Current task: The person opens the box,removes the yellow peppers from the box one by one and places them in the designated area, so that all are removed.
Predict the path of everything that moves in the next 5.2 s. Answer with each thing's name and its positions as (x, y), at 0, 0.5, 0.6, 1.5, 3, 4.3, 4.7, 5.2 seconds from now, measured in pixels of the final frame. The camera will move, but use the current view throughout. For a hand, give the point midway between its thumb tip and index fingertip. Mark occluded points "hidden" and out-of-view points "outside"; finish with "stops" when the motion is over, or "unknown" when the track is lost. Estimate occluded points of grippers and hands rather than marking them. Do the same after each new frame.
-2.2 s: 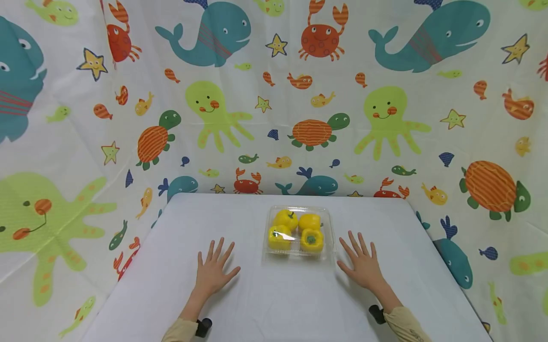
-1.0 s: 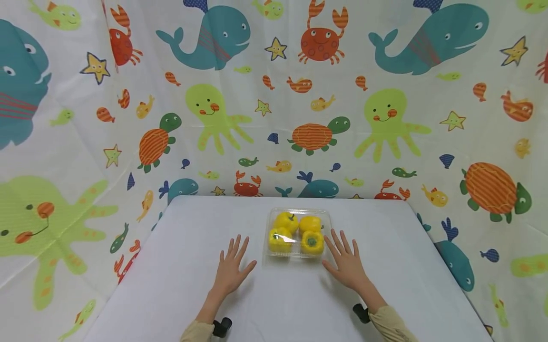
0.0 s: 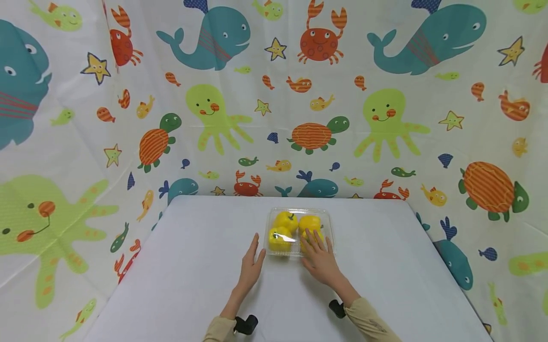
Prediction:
left hand: (256, 242) (249, 240) (248, 241) (253, 245) (261, 251) stops
right hand: (296, 249) (287, 248) (286, 247) (273, 243) (263, 252) stops

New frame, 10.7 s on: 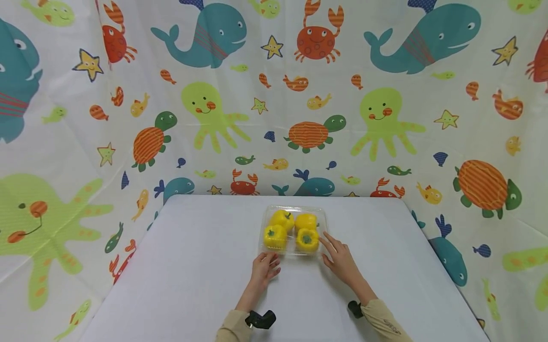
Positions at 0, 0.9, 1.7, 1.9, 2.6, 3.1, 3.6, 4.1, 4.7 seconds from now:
left hand: (270, 254) (301, 255) (315, 256) stops

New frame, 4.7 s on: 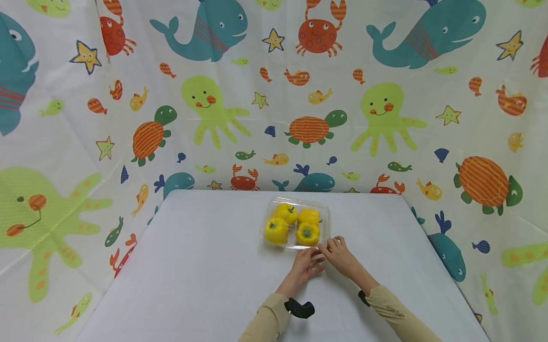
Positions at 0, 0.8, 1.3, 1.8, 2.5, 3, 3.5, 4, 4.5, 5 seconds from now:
left hand: (312, 250) (313, 250) (313, 249) (313, 250) (314, 250) (291, 246) (288, 246) (288, 247) (287, 247) (268, 246)

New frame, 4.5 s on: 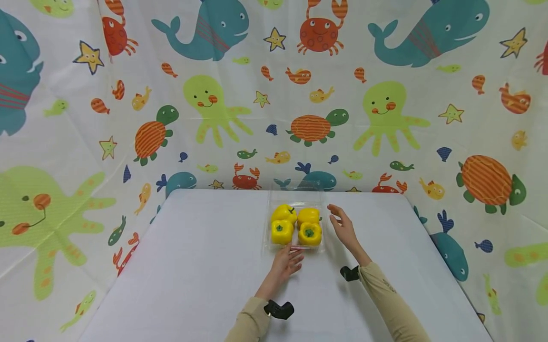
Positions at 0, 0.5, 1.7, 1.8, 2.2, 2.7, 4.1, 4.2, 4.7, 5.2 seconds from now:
left hand: (289, 246) (270, 245) (260, 228) (261, 227) (263, 223) (271, 228) stops
right hand: (325, 210) (321, 216) (318, 223) (318, 223) (316, 224) (315, 226) (300, 234) stops

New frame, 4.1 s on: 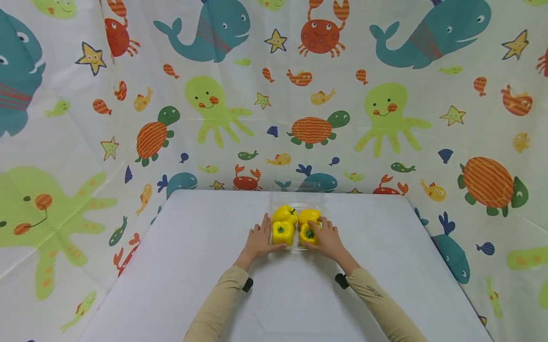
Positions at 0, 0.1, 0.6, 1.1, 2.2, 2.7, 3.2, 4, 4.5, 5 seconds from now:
yellow bell pepper: (310, 235) (310, 235) (310, 235) (310, 235) (310, 233) (310, 231) (312, 229) (324, 225) (331, 224) (335, 223)
right hand: (301, 235) (301, 235) (299, 234) (299, 235) (299, 234) (300, 231) (302, 228) (313, 222) (319, 222) (325, 220)

